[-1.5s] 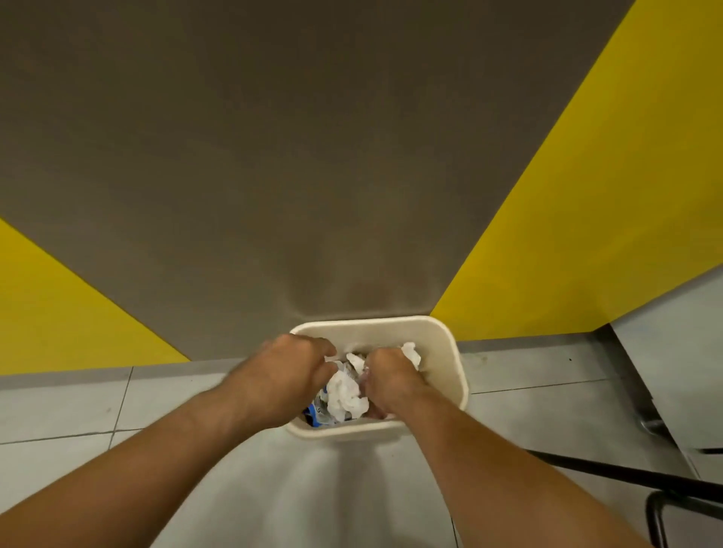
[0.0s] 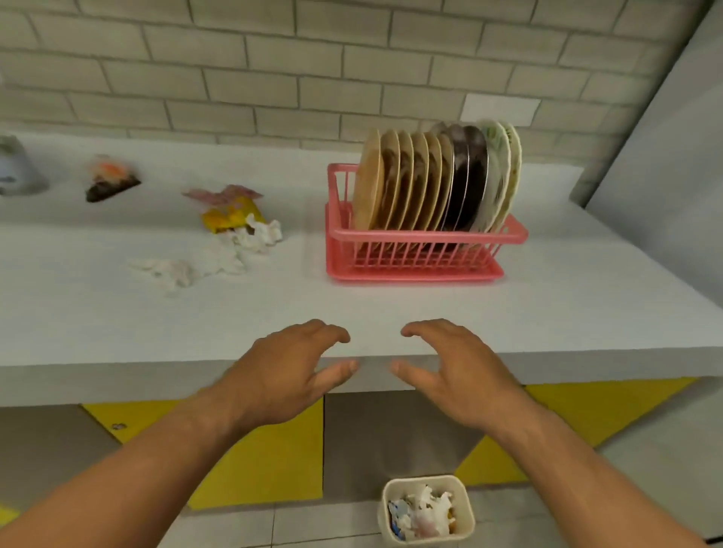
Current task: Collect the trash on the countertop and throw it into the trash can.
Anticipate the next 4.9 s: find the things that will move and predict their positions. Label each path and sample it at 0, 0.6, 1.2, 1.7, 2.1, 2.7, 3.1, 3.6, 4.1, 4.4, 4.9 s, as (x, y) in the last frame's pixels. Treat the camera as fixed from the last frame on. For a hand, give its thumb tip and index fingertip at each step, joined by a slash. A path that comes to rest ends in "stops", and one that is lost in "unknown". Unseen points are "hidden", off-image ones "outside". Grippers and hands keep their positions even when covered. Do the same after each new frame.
white tissue wad: (166, 272) (166, 272) (166, 272) (165, 234) (153, 245) (144, 229) (211, 236) (243, 258) (188, 237) (193, 249) (185, 242)
crumpled white tissue pieces: (220, 258) (220, 258) (220, 258) (222, 252) (226, 273) (225, 282) (239, 270) (256, 256) (272, 243) (273, 241) (256, 256)
left hand: (360, 361)/(354, 333) (280, 280)/(283, 269) (181, 269)/(189, 243) (163, 234)/(188, 223) (163, 264)/(174, 245) (172, 234)/(152, 242) (227, 234)/(227, 238) (248, 256)/(252, 263) (212, 248)/(208, 232) (204, 250)/(203, 249) (205, 247)/(198, 250)
right hand: (391, 361)/(396, 325) (297, 287)/(305, 266) (223, 262)/(232, 250) (210, 257)/(218, 251) (214, 269)/(218, 278) (210, 275)/(224, 277) (258, 272)/(253, 285) (280, 243)/(279, 246) (259, 243)/(270, 254) (261, 252)/(267, 259) (238, 248)/(254, 261)

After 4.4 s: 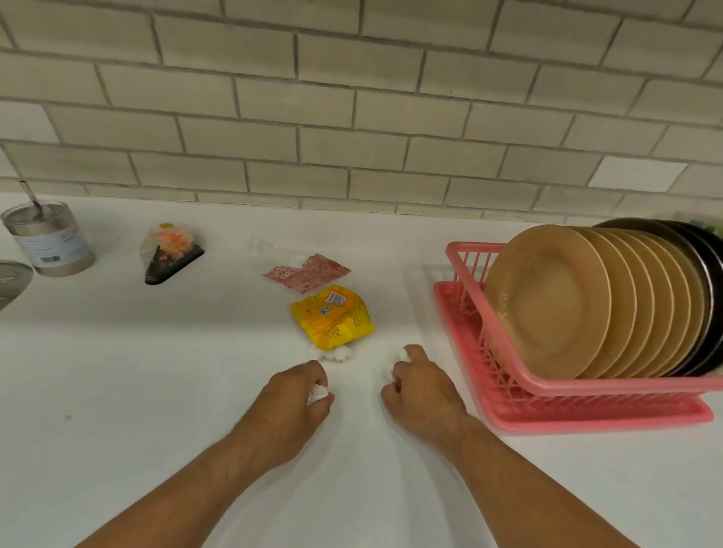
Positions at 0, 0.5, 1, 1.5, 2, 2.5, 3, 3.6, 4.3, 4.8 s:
white tissue wad: (319, 393) (314, 391) (387, 419) outside outside outside outside outside hidden hidden
crumpled white tissue pieces: (401, 359) (395, 395) (473, 447) outside outside outside outside outside hidden hidden
left hand: (329, 391)/(326, 388) (338, 394)/(329, 399) (396, 409)/(399, 429) outside outside outside outside outside outside (522, 538)/(496, 498)
right hand: (392, 381)/(402, 391) (377, 389)/(394, 404) (484, 429)/(484, 462) outside outside outside outside outside outside outside/(616, 540)

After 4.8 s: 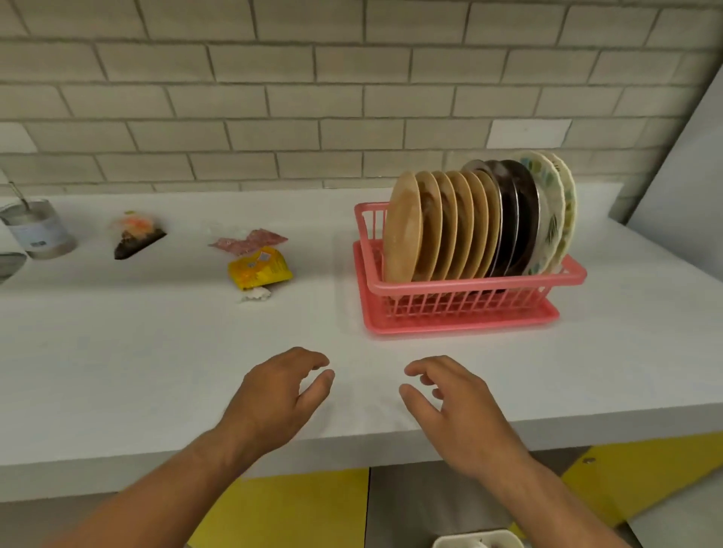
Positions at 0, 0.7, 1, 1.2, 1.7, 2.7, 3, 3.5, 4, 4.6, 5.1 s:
yellow snack wrapper: (260, 268) (260, 268) (276, 277) (283, 280) (263, 263) (236, 272) (250, 299) (253, 310) (252, 309) (385, 381) (504, 526)
red and clear plastic wrapper: (247, 241) (247, 241) (247, 241) (247, 241) (247, 241) (302, 263) (309, 276) (310, 291) (360, 318) (458, 371) (605, 510)
small white tissue scrap: (255, 294) (255, 294) (255, 294) (255, 294) (255, 294) (255, 294) (261, 288) hidden hidden hidden (504, 476)
left hand: (331, 371)/(330, 358) (279, 286)/(278, 287) (279, 257)/(268, 256) (289, 275)/(273, 258) (256, 237)/(260, 244) (227, 253)/(239, 250) (263, 283)/(264, 269) (266, 288)/(267, 276) (264, 283)/(256, 283) (394, 341)/(394, 354) (491, 506)/(509, 472)
right hand: (403, 384)/(399, 370) (307, 315)/(309, 303) (290, 299)/(296, 291) (287, 299)/(294, 291) (293, 246)/(294, 247) (302, 257)/(303, 247) (288, 264)/(300, 273) (306, 282)/(303, 285) (297, 261)/(304, 288) (460, 375)/(442, 361) (572, 510)/(597, 492)

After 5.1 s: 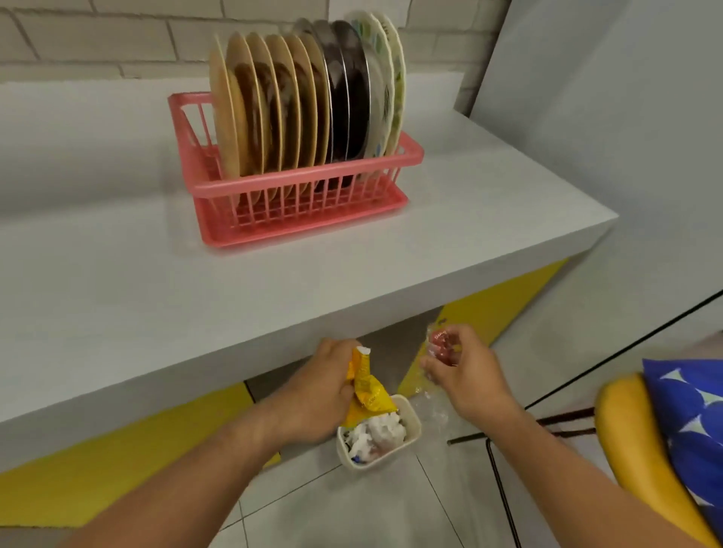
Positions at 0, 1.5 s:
yellow snack wrapper: (366, 390) (374, 439)
red and clear plastic wrapper: (441, 350) (392, 427)
left hand: (349, 377)/(364, 344) (372, 436)/(366, 430)
right hand: (417, 359)/(434, 339) (398, 428)/(394, 417)

